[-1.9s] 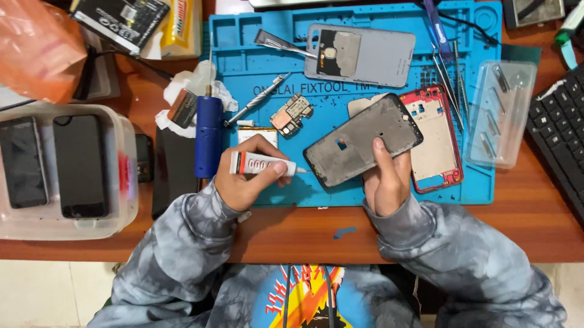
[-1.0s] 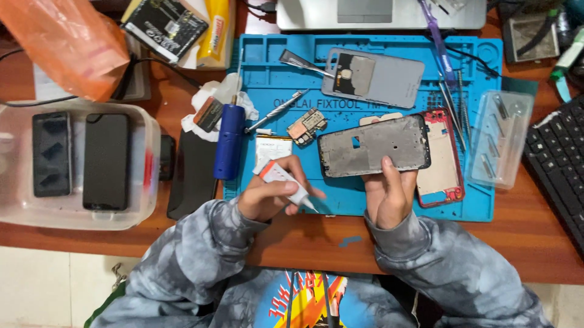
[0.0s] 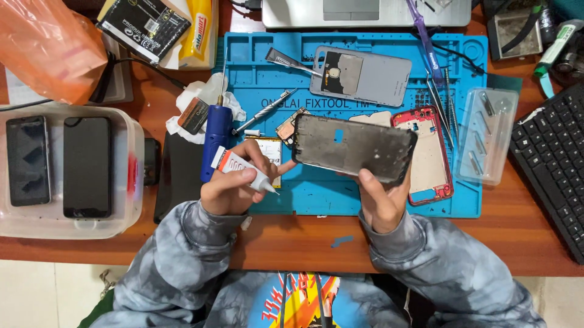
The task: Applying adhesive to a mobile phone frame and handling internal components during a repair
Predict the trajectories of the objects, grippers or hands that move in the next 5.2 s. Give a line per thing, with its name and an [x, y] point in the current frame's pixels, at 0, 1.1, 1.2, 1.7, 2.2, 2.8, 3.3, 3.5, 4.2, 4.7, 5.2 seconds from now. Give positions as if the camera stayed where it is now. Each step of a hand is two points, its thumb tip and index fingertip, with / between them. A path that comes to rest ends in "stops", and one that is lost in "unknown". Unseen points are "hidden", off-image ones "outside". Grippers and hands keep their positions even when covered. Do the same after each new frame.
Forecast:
white and orange glue tube: [245, 171] [236, 150] [245, 152] [229, 141] [232, 143] [244, 147] [249, 139] [252, 140] [259, 143] stops
black and grey phone frame: [354, 148] [316, 168] [319, 175] [319, 186] [319, 181] [323, 178] [329, 176] [331, 175] [328, 178] stops
left hand: [252, 173]/[263, 175] [251, 154]/[262, 152] [256, 155]/[268, 152] [255, 138]/[256, 121] [258, 142]/[259, 127] [268, 145]/[275, 130] [270, 133]/[277, 126] [275, 135]/[280, 127] [283, 136]/[286, 129] stops
right hand: [366, 170]/[396, 134] [316, 194]/[324, 157] [310, 198]/[321, 162] [308, 206]/[309, 167] [312, 207]/[316, 162] [318, 201]/[320, 159] [355, 166]/[319, 162] [357, 166]/[322, 160] [352, 170]/[322, 158] [352, 174]/[324, 159] [351, 176]/[327, 157]

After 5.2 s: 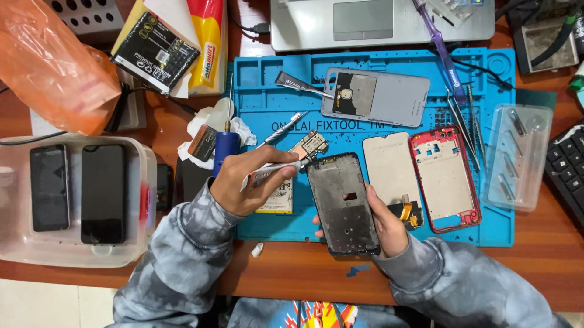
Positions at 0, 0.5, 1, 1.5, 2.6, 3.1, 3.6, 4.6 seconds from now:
left hand: [293, 167]/[295, 160] [293, 166]/[298, 160] [294, 165]/[299, 160] [291, 166]/[296, 162] [287, 166]/[289, 165] stops

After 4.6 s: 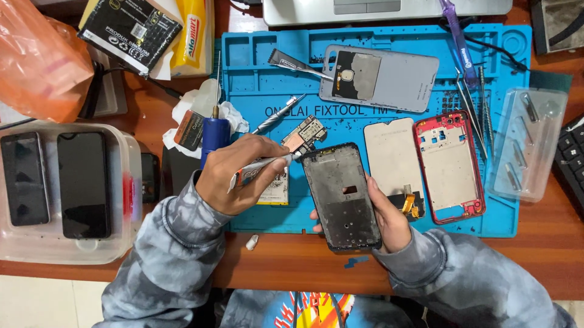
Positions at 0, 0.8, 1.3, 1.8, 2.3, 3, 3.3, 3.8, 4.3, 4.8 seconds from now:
white and orange glue tube: [259, 169] [258, 175] [255, 173] [256, 173] [259, 177] [262, 182] [261, 180] [263, 183] [267, 189] [267, 190]
left hand: [283, 160]/[285, 159] [283, 164]/[288, 165] [279, 162]/[287, 162] [279, 162]/[286, 163] [284, 167]/[291, 168] [288, 173]/[295, 174] [285, 169]/[292, 170] [288, 172]/[295, 174] [291, 180]/[298, 181] [292, 187]/[293, 180]
right hand: [368, 193]/[339, 171] [366, 189]/[340, 165] [366, 191]/[339, 168] [366, 194]/[340, 172] [367, 194]/[340, 172] [367, 192]/[341, 170] [368, 193]/[340, 170] [367, 193]/[341, 171] [369, 189]/[339, 167] [372, 178]/[328, 175]

